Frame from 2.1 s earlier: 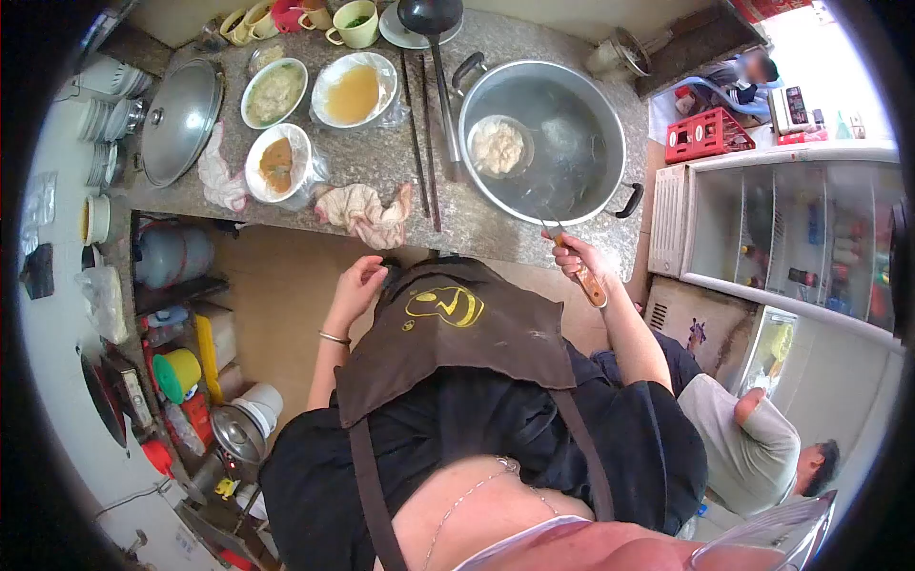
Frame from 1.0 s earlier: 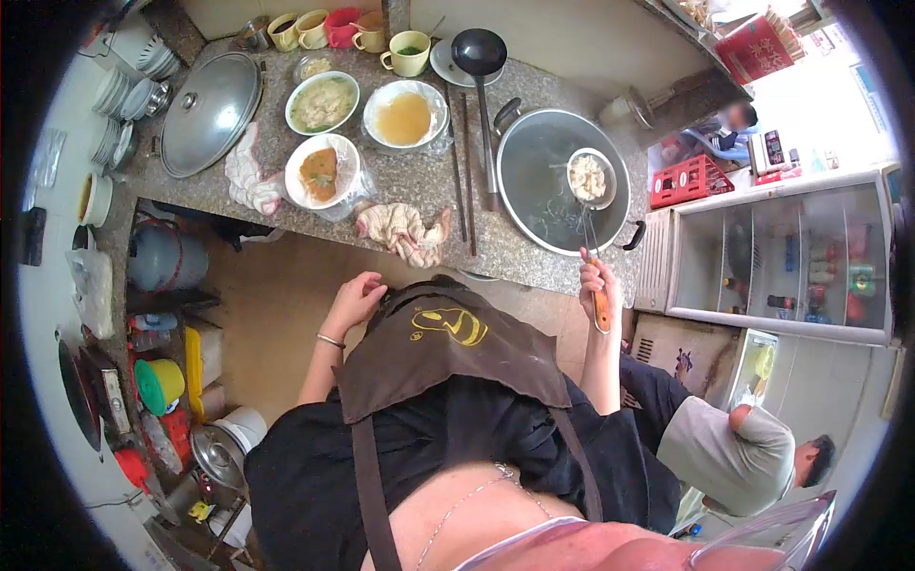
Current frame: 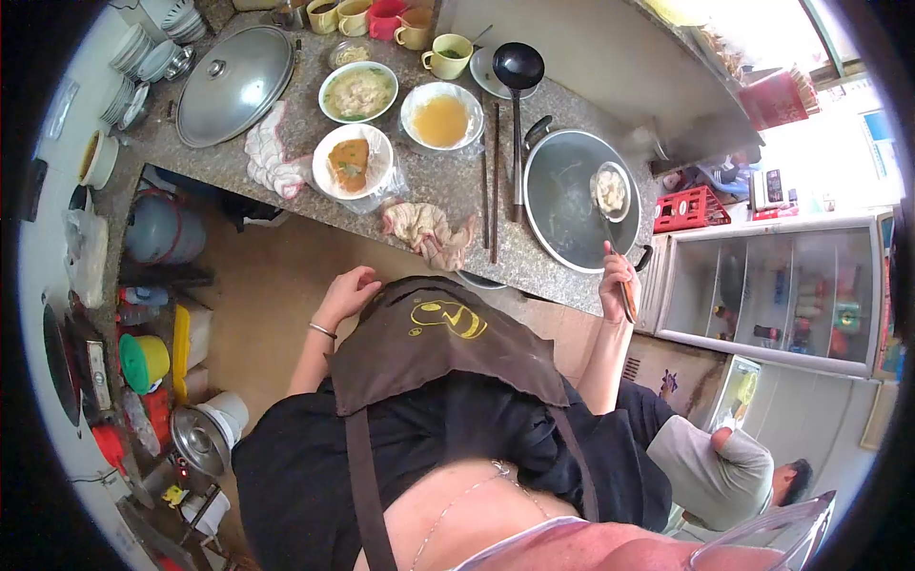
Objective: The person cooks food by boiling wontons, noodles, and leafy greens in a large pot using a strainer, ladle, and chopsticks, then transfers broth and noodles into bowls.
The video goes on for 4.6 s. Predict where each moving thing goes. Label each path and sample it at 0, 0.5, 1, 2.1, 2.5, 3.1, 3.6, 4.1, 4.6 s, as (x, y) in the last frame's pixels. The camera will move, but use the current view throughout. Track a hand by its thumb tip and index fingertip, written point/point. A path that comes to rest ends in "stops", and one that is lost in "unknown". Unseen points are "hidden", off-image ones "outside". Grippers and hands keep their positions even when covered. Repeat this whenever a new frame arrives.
mesh skimmer with orange wooden handle: (615, 240) (595, 241) (490, 162) (606, 238) (582, 228) (588, 254) (614, 241) (579, 229) (625, 221)
scoop of wontons: (609, 190) (592, 207) (459, 108) (442, 118) stops
left hand: (378, 284)/(372, 274) (385, 279)/(379, 268) (377, 287)/(369, 276) (406, 292)/(399, 281) (406, 299)/(399, 289) (417, 292)/(410, 283) stops
right hand: (623, 259)/(607, 243) (595, 261)/(585, 255) (498, 211)/(493, 202) (586, 254)/(591, 255) (571, 238)/(570, 243) (614, 287)/(600, 285) (608, 263)/(605, 264) (593, 254)/(582, 253) (616, 245)/(616, 246)

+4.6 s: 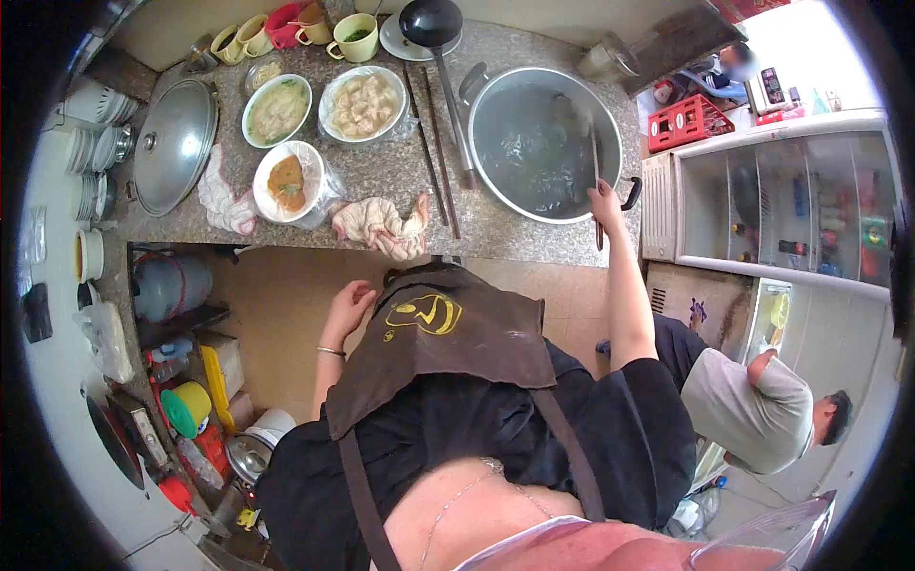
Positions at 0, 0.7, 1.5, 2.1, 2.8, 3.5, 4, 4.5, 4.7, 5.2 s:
mesh skimmer with orange wooden handle: (595, 160) (564, 197) (552, 174) (551, 159) (542, 183) (471, 152) (276, 139) (297, 135) (430, 128) (527, 149)
left hand: (372, 294)/(367, 285) (369, 309)/(363, 301) (368, 302)/(361, 292) (356, 296)/(351, 286) (354, 296)/(349, 287) (332, 304)/(327, 295) (310, 331)/(306, 325) (304, 326)/(300, 317) (306, 317)/(303, 308) (350, 308)/(345, 300)
right hand: (589, 190)/(591, 189) (574, 215)/(576, 221) (579, 197)/(561, 195) (550, 180)/(549, 183) (568, 216)/(548, 207) (518, 193)/(503, 182) (319, 184)/(319, 146) (338, 189)/(341, 153) (448, 205)/(468, 179) (549, 186)/(552, 167)

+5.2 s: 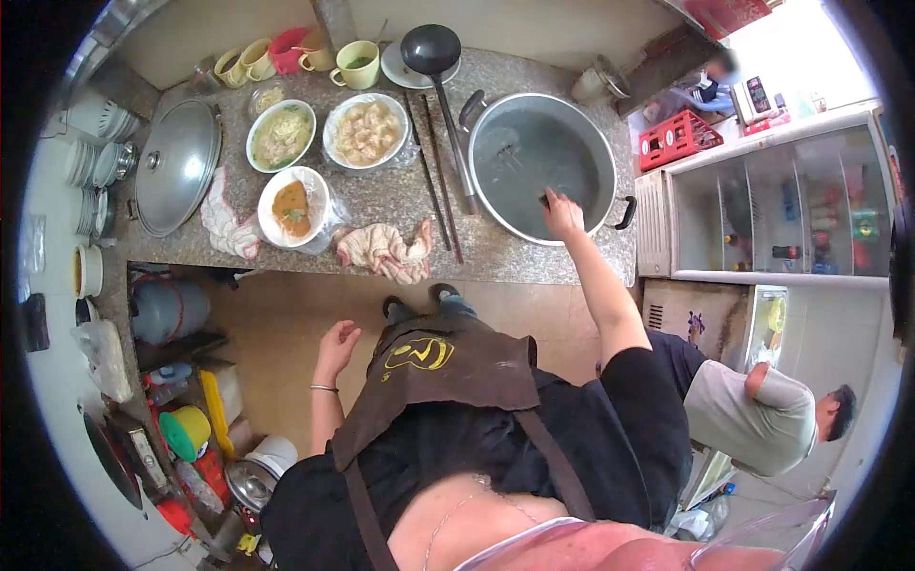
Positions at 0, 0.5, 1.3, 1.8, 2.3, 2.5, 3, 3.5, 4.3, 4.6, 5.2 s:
mesh skimmer with orange wooden handle: (526, 174) (580, 216) (566, 202) (585, 205) (592, 222) (576, 178) (441, 135) stops
black ladle with long metal handle: (449, 114) (449, 114) (449, 114) (444, 114) (431, 113) (428, 130) stops
left hand: (358, 332)/(351, 324) (405, 358)/(396, 351) (427, 355)/(416, 349) (472, 195)/(457, 192) (460, 181)/(462, 182) (452, 188)/(459, 188) (395, 280)/(390, 267) (387, 411)/(375, 415) (384, 398)/(368, 400) stops
right hand: (548, 209)/(550, 190) (585, 230)/(588, 230) (598, 228)/(581, 231) (591, 255)/(587, 247) (592, 273)/(594, 260) (572, 239)/(583, 222) (432, 181)/(441, 158) (361, 322)/(352, 308) (369, 207)/(374, 190) (374, 206)/(380, 196) (378, 192)/(382, 181)

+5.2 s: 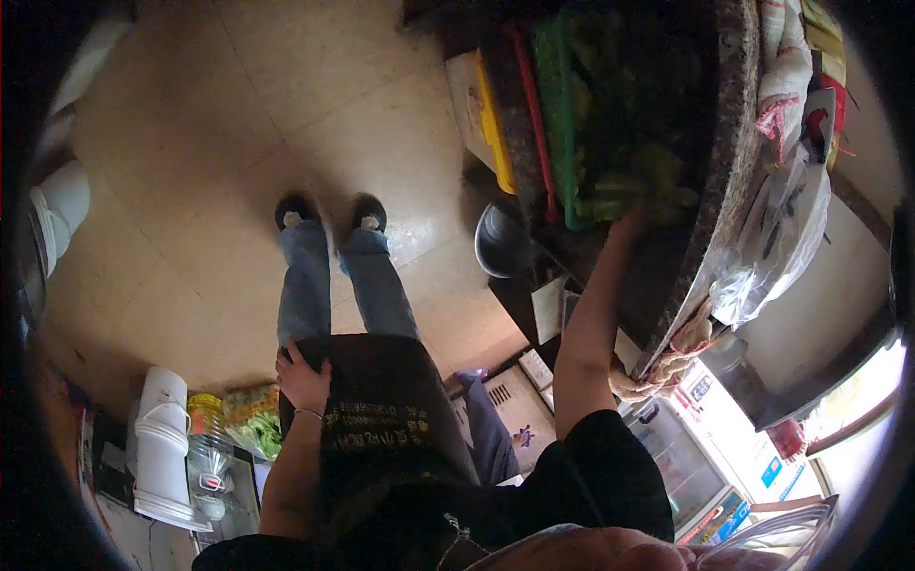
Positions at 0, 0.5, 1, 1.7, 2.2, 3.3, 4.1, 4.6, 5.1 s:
bunch of green lettuce leaves: (636, 186) (540, 264) (696, 438) (684, 377) stops
metal noodle basket with wooden handle: (724, 344) (724, 344) (724, 344) (724, 344) (724, 344) (690, 399) (690, 382) (694, 384) (690, 378)
long dark chopstick: (712, 359) (712, 359) (712, 359) (712, 359) (712, 359) (712, 359) (712, 359) (659, 417) (663, 525)
left hand: (322, 363)/(288, 340) (315, 375)/(282, 353) (259, 416)/(254, 408) (737, 486)/(734, 485) (769, 545)/(770, 542) outside/(768, 560) (722, 439)/(728, 431) (726, 440)/(732, 431) (725, 425)/(732, 421)
right hand: (641, 191)/(646, 183) (572, 286)/(550, 263) (708, 470)/(707, 448) (713, 417)/(712, 410) (754, 373)/(753, 370) (716, 446)/(718, 440) (682, 430)/(681, 421) (615, 453)/(614, 445) (646, 529)/(644, 522)

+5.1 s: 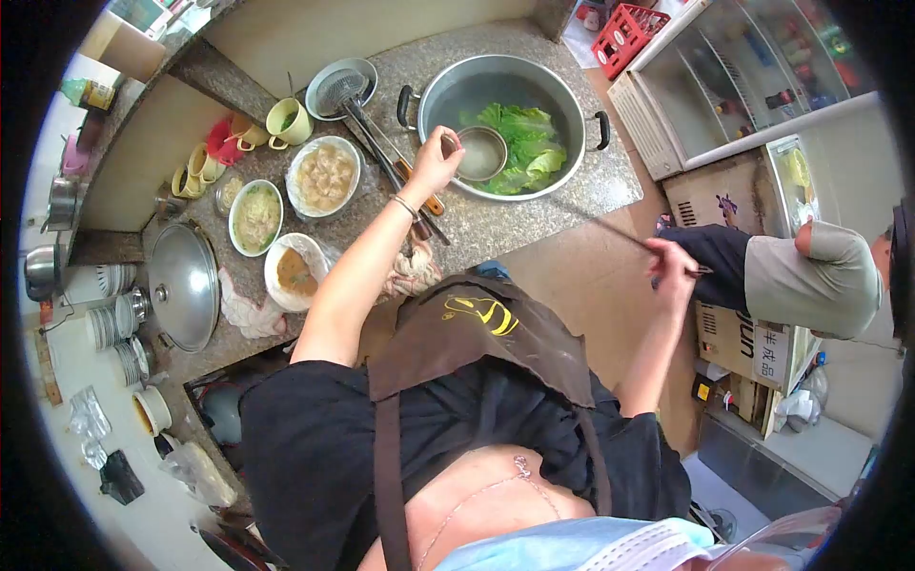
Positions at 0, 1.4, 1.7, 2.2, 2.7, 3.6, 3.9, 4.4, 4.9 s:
bunch of green lettuce leaves: (523, 146) (523, 146) (523, 146) (523, 146) (523, 146) (535, 123) (526, 127) (526, 133) (535, 130)
metal noodle basket with wooden handle: (479, 153) (476, 138) (475, 134) (473, 139) (470, 135) (465, 133) (466, 137) (465, 137) (463, 129)
long dark chopstick: (622, 233) (522, 132) (526, 133) (518, 132) (534, 128) (620, 130) (582, 131) (566, 112) (544, 163)
left hand: (463, 151)/(455, 143) (470, 142)/(465, 137) (469, 142)/(463, 138) (473, 150)/(468, 144) (465, 146)/(461, 140) (450, 142)/(443, 137) (454, 148)/(447, 144) (450, 142)/(442, 136) (447, 132)/(440, 128)
right hand: (657, 239)/(639, 240) (539, 127)/(534, 128) (545, 128)/(540, 128) (542, 120)/(536, 126) (554, 118)/(547, 125) (663, 124)/(651, 131) (614, 123)/(606, 129) (607, 121)/(599, 122) (591, 147)/(583, 155)

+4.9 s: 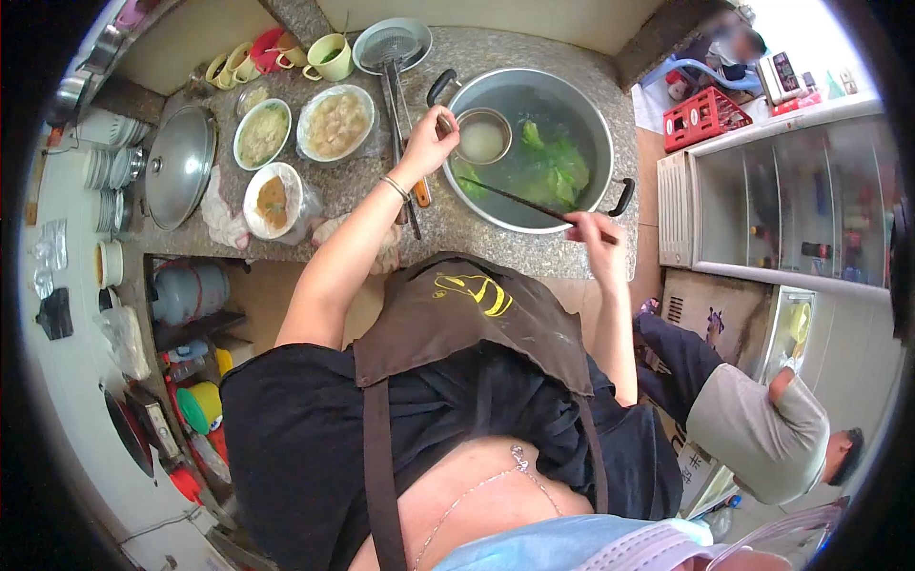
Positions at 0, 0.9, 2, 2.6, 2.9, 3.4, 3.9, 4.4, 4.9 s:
bunch of green lettuce leaves: (550, 168) (550, 163) (539, 157) (539, 157) (539, 157) (524, 169) (542, 159) (534, 155) (512, 170)
metal noodle basket with wooden handle: (482, 136) (485, 154) (483, 166) stops
long dark chopstick: (536, 207) (601, 194) (647, 186) (563, 267) (455, 286) (541, 317) (613, 198) (603, 175) (618, 183)
long dark chopstick: (402, 171) (402, 171) (402, 176) (405, 236) (393, 312) (535, 330) (611, 204) (601, 180) (616, 190)
left hand: (457, 134)/(451, 127) (453, 150)/(449, 142) (412, 189)/(407, 182) (428, 277)/(434, 290) (443, 376)/(449, 393) (381, 329)/(399, 349) (332, 280)/(344, 281) (365, 257)/(375, 257) (372, 253)/(382, 253)
right hand: (589, 215)/(577, 218) (627, 206)/(619, 205) (702, 231)/(688, 225) (582, 291)/(577, 275) (456, 332)/(453, 307) (549, 333)/(550, 334) (617, 192)/(615, 193) (619, 171)/(618, 175) (636, 174)/(633, 178)

